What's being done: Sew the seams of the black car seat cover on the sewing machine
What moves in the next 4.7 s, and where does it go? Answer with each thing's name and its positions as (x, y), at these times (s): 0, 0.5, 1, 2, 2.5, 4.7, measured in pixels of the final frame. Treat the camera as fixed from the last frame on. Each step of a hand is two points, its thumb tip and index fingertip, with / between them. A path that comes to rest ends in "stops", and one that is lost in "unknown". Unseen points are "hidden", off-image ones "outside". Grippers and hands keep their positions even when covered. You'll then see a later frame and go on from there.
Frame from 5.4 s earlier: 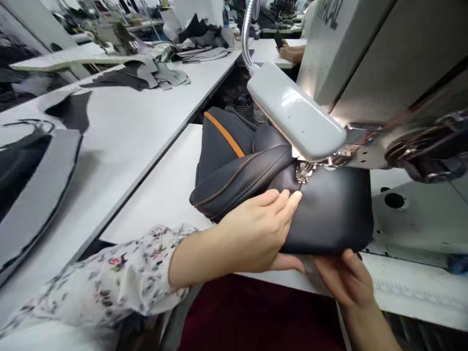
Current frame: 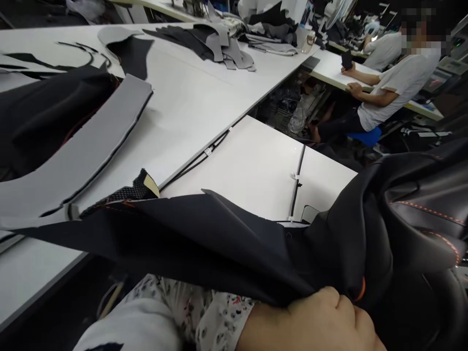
black seat cover with orange stripe: (351, 253) (343, 254) (326, 291) (294, 262) (293, 263) (289, 271)
left hand: (373, 348)/(358, 339) (355, 340)/(361, 313) (336, 314)/(338, 301) (287, 213)/(281, 210) (287, 208)/(282, 207) (298, 210)/(292, 214)

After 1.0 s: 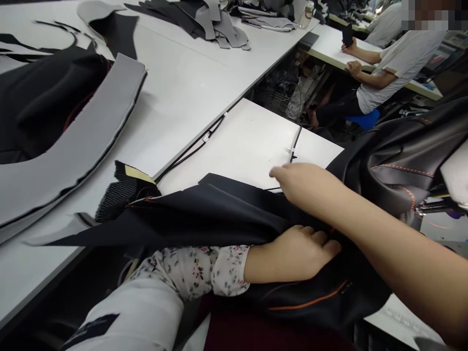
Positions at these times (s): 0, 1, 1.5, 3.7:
black seat cover with orange stripe: (314, 244) (290, 230) (288, 230) (283, 227)
left hand: (322, 258)/(324, 250) (283, 188)/(278, 186) (283, 184)/(279, 183) (291, 179)/(287, 185)
right hand: (285, 184)/(278, 181) (286, 182)/(287, 182) (291, 178)/(291, 179) (334, 315)/(304, 281)

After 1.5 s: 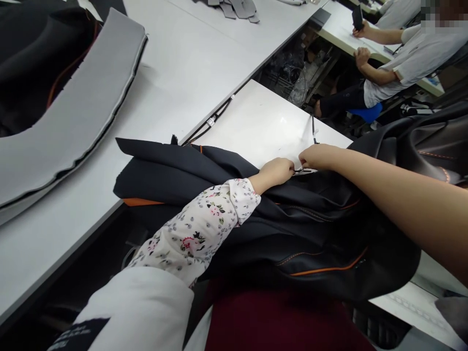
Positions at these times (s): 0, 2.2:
left hand: (296, 173)/(291, 173) (314, 167)/(304, 174)
right hand: (304, 167)/(303, 168) (367, 298)/(343, 268)

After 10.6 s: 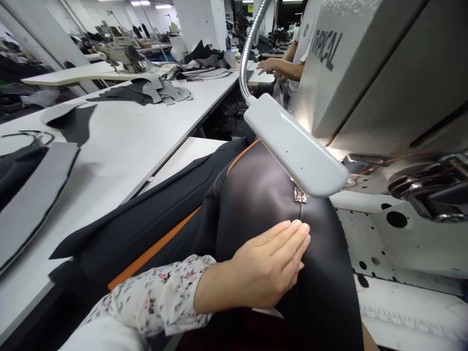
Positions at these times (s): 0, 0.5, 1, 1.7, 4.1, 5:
black seat cover with orange stripe: (234, 219) (240, 208) (239, 208) (230, 192) (35, 248) (35, 248)
black seat cover with gray foam backing: (29, 190) (29, 190) (29, 190) (29, 190) hidden (158, 225)
left hand: (296, 267)/(309, 241) (306, 299)/(311, 235) (280, 273)/(300, 257) (281, 224)/(297, 222) unknown

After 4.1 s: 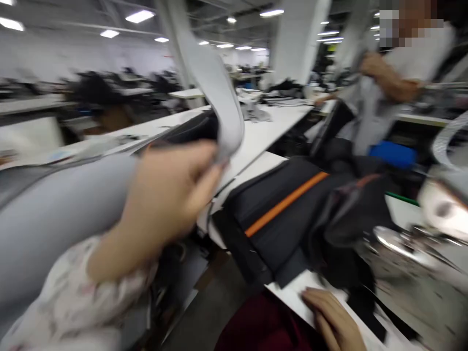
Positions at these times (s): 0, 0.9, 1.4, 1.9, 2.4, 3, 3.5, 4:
black seat cover with gray foam backing: (88, 195) (263, 215) (279, 223) (296, 233) (291, 227) (292, 227) (293, 225) (297, 226)
oval metal sewing support plate: (395, 242) (419, 250) (401, 237) (401, 237) (401, 237) (401, 237) (401, 237) hidden
left hand: (230, 161)/(214, 175) (319, 265)/(312, 268) unknown
right hand: (322, 321)/(306, 306) (427, 270)/(422, 246) outside/(452, 277) (403, 338)/(389, 312) (440, 344)/(405, 313) (447, 338)/(417, 315) (460, 341)/(421, 313) outside/(433, 292)

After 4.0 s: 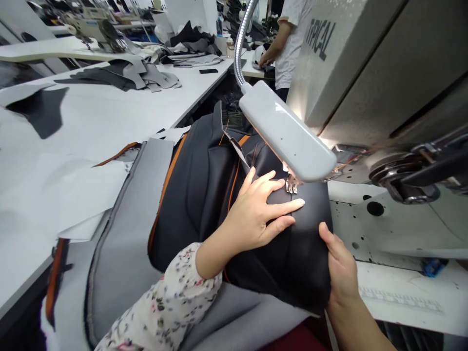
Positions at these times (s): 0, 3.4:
right hand: (319, 222)/(303, 222) (326, 218)/(324, 208)

